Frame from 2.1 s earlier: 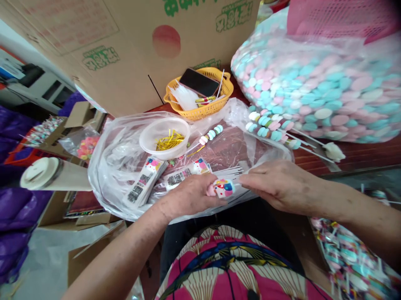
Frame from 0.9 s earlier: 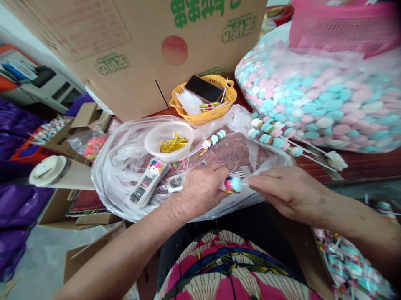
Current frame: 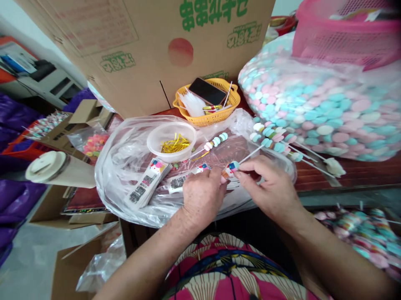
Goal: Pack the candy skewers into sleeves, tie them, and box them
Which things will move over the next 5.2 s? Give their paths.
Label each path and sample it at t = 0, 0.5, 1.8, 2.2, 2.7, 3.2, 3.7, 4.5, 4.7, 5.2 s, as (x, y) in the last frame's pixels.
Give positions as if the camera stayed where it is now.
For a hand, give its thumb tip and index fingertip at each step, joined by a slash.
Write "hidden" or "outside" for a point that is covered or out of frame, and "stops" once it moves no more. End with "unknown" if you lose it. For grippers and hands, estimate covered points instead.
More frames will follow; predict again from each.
candy skewer in printed sleeve: (228, 172) (223, 177) (214, 187) (221, 189) (208, 191) (213, 194) (214, 190) (213, 186) (216, 190) (214, 197)
left hand: (222, 180)/(216, 177) (213, 181)/(210, 179) (219, 171)/(218, 179) (223, 179)/(224, 188) (212, 175)/(212, 180) (210, 173)/(210, 182) (217, 169)/(217, 177) (213, 179)/(219, 183) (222, 186)/(223, 194) (227, 187)/(222, 187)
right hand: (239, 171)/(238, 174) (243, 174)/(245, 183) (230, 180)/(227, 174) (222, 202)/(219, 201) (227, 188)/(225, 186) (236, 170)/(235, 171) (220, 191)/(218, 189) (223, 184)/(222, 191) (225, 183)/(222, 184) (222, 179)/(229, 179)

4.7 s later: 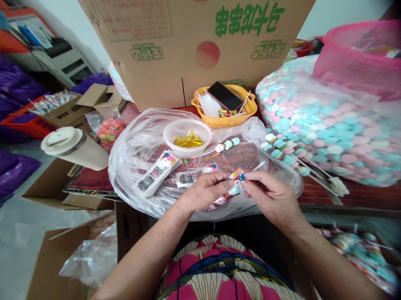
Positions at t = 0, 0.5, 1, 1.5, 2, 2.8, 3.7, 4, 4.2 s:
candy skewer in printed sleeve: (231, 187) (229, 194) (204, 207) (192, 190) (182, 176) (212, 168) (211, 191) (221, 188) (228, 194)
gold twist tie: hidden (209, 155) (209, 155) (209, 155) (207, 156) (210, 164) hidden hidden hidden
left hand: (240, 183)/(236, 192) (244, 186)/(236, 185) (232, 190)/(225, 199) (206, 195)/(208, 192) (182, 179)/(186, 186) (213, 173)/(214, 181) (217, 170)/(207, 166) (238, 177)/(231, 170) (247, 164)/(239, 167)
right hand: (240, 182)/(237, 182) (239, 177)/(246, 178) (234, 190)/(214, 184) (217, 195)/(219, 204) (209, 159)/(210, 166) (217, 169)/(215, 170) (217, 179)/(212, 185) (226, 180)/(222, 175) (238, 179)/(234, 179)

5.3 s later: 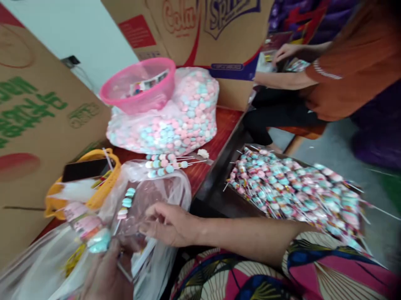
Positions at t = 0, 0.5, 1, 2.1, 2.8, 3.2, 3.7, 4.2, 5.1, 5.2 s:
pastel candy skewer: (125, 208) (125, 208) (125, 208) (125, 208) (125, 208) (125, 208) (125, 208) (128, 217) (131, 232) (131, 231)
clear printed candy sleeve: hidden hidden (130, 261) (130, 261) (130, 261) (115, 265) (110, 274) (92, 299) (91, 297) (96, 292)
left hand: (133, 234)/(145, 237) (135, 242)/(136, 255) (118, 278)/(122, 270) (133, 261)/(129, 262) (126, 263)/(126, 262) (115, 274)/(118, 264) (114, 292)/(118, 283) outside outside outside/(91, 294)

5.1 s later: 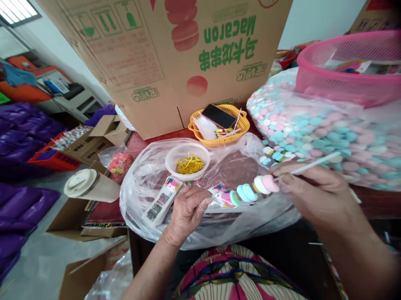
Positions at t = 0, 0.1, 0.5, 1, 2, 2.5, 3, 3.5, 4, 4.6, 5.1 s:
pastel candy skewer: (258, 187) (253, 185) (239, 195) (243, 195) (246, 201) (242, 207) (243, 204) (243, 207) (242, 200) (244, 204) (247, 208)
clear printed candy sleeve: (216, 197) (220, 198) (224, 212) (228, 209) (234, 212) (226, 227) (230, 210) (232, 211) (225, 204) (237, 211) (239, 212)
left hand: (210, 200)/(215, 198) (213, 202)/(219, 196) (246, 223)/(232, 218) (247, 223)/(239, 202) (249, 220)/(241, 211) (257, 224)/(253, 194) (245, 219)/(239, 211) (250, 225)/(240, 215) (242, 211)/(227, 202) (262, 226)/(253, 197) (258, 225)/(251, 223)
right hand: (276, 178)/(273, 177) (275, 172)/(273, 176) (248, 177)/(253, 186) (249, 182)/(252, 188) (257, 188)/(259, 199) (247, 196)/(252, 207) (253, 188)/(259, 201) (253, 192)/(261, 205) (256, 189)/(265, 203) (250, 193)/(255, 205) (252, 200)/(256, 211)

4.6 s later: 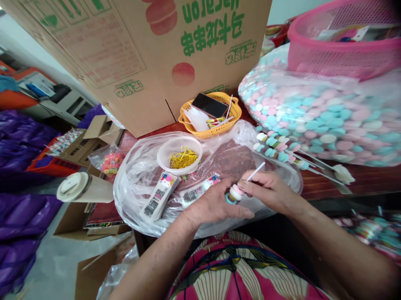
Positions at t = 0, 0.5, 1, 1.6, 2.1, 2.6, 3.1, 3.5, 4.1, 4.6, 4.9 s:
pastel candy skewer: (235, 194) (237, 197) (245, 188) (240, 195) (236, 188) (237, 200) (239, 202) (231, 194) (229, 200) (226, 197) (226, 196)
clear printed candy sleeve: (229, 201) (231, 202) (219, 198) (222, 202) (221, 197) (220, 211) (228, 218) (222, 201) (225, 203) (220, 199) (218, 198)
left hand: (252, 214)/(245, 186) (249, 213)/(243, 212) (236, 214)/(230, 203) (243, 219)/(232, 210) (241, 212)/(229, 173) (236, 237)/(231, 219) (252, 246)/(252, 228) (238, 221)/(234, 202) (241, 217)/(232, 207) (231, 204)/(229, 194) (237, 213)/(231, 203)
right hand: (239, 182)/(245, 194) (240, 189)/(245, 200) (262, 180)/(266, 192) (251, 184)/(258, 196) (244, 175)/(249, 189) (256, 188)/(255, 198) (248, 186)/(250, 195) (238, 180)/(243, 193) (241, 178)/(248, 190) (253, 181)/(262, 196) (256, 185)/(265, 202)

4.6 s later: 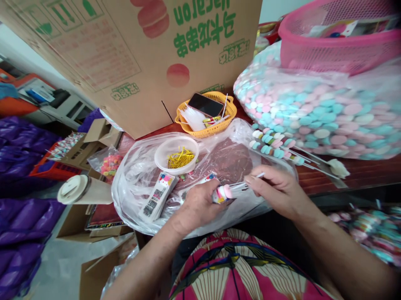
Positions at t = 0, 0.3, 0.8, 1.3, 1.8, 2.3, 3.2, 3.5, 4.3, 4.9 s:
pastel candy skewer: (221, 194) (220, 194) (223, 189) (223, 193) (217, 203) (214, 204) (214, 202) (216, 203) (217, 204) (220, 206)
clear printed candy sleeve: (216, 197) (213, 195) (218, 192) (219, 196) (211, 215) (211, 216) (210, 207) (213, 207) (214, 206) (217, 209)
left hand: (227, 201)/(225, 191) (231, 209)/(226, 200) (231, 204)/(221, 181) (236, 207)/(230, 189) (233, 220)/(230, 199) (233, 214)/(228, 192) (229, 210)/(223, 194) (227, 212)/(222, 180) (232, 215)/(226, 204) (224, 198)/(222, 205)
right hand: (245, 178)/(255, 192) (248, 181)/(257, 197) (244, 174)/(253, 191) (238, 172)/(250, 189) (233, 169)/(244, 187) (232, 194)/(222, 196) (244, 186)/(239, 184) (228, 208)/(221, 212) (233, 188)/(233, 197) (224, 194)/(230, 206)

